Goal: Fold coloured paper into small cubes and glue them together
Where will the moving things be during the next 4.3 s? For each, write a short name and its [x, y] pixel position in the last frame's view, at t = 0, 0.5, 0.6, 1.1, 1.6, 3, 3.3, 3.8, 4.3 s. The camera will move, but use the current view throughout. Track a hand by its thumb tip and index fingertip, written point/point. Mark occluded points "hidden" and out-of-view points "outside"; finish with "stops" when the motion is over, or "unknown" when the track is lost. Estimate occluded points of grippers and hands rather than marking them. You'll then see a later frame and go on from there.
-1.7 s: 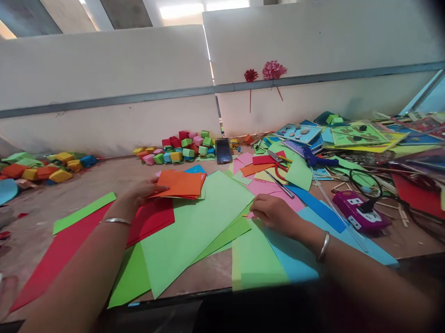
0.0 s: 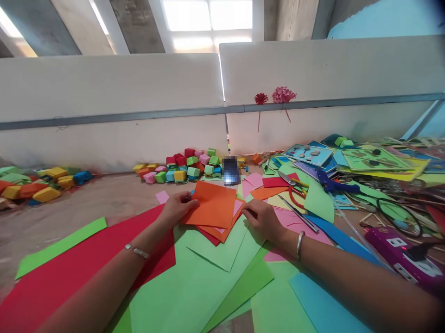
orange paper square: [212, 204] [217, 211] [213, 209] [223, 222] [229, 222] [240, 212] [224, 223] [232, 229] [223, 234]
stack of coloured paper squares: [217, 220] [213, 202] stops
left hand: [202, 200]/[194, 202] [204, 201]/[207, 196] [200, 199]/[206, 191] [218, 222]/[224, 211] [228, 226]/[232, 226] unknown
right hand: [244, 210]/[242, 214] [247, 209]/[232, 205] [241, 215]/[228, 212] [238, 227]/[242, 230] [241, 217]/[248, 224] [244, 197]/[249, 198] [240, 220]/[237, 223] [241, 239]/[246, 248] [227, 239]/[230, 242]

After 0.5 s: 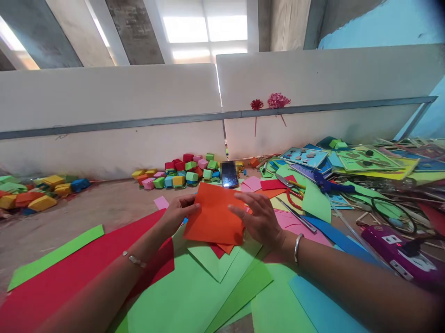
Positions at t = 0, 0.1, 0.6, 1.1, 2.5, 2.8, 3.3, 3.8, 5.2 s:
orange paper square: [216, 215] [212, 212] [222, 226] [228, 225] [238, 215] [222, 226] [231, 232] [222, 237] [237, 250]
left hand: [203, 205]/[206, 200] [198, 203]/[204, 195] [217, 226]/[223, 214] [227, 228]/[231, 229] unknown
right hand: [245, 211]/[230, 208] [240, 217]/[227, 214] [237, 230]/[241, 233] [240, 219]/[247, 227] [242, 200]/[247, 201] [239, 222]/[236, 226] [240, 242]/[246, 251] [226, 242]/[229, 244] [237, 228]/[241, 232]

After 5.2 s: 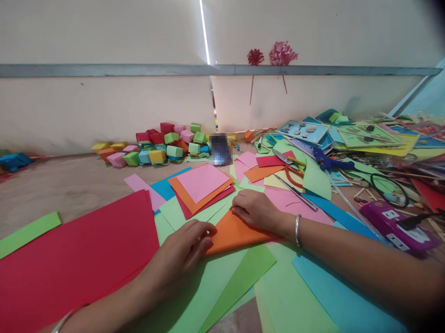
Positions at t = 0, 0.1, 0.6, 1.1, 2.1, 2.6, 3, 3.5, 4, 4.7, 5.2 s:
orange paper square: [235, 232] [235, 232] [234, 232] [244, 231] [246, 227] [247, 222] [236, 223] [226, 231] [230, 233] [230, 234] [230, 230]
left hand: [208, 237]/[213, 238] [207, 236]/[212, 235] [196, 242]/[208, 244] [224, 227]/[231, 223] [241, 248]/[247, 250] [259, 245]/[268, 240] [269, 256]/[278, 238] [268, 290]/[249, 253] [221, 314]/[203, 266] [181, 261]/[176, 262] [190, 253]/[184, 251]
right hand: [233, 209]/[237, 213] [234, 207]/[238, 211] [235, 205]/[237, 209] [233, 207]/[236, 209] [233, 207]/[237, 209] [234, 206]/[238, 209] [234, 206]/[235, 209] [237, 205]/[235, 207] [237, 205]/[237, 207] [239, 204]/[237, 207] [242, 199]/[239, 205]

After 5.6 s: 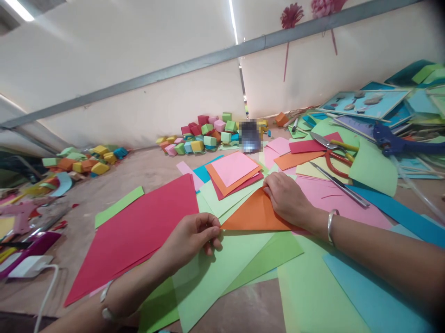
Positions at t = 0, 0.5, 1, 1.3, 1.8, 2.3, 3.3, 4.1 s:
left hand: [226, 228]/[218, 234] [232, 226]/[228, 219] [222, 231]/[225, 240] [234, 238]/[236, 227] [238, 254]/[230, 220] [242, 251]/[228, 225] [254, 267]/[237, 235] [228, 269]/[214, 243]

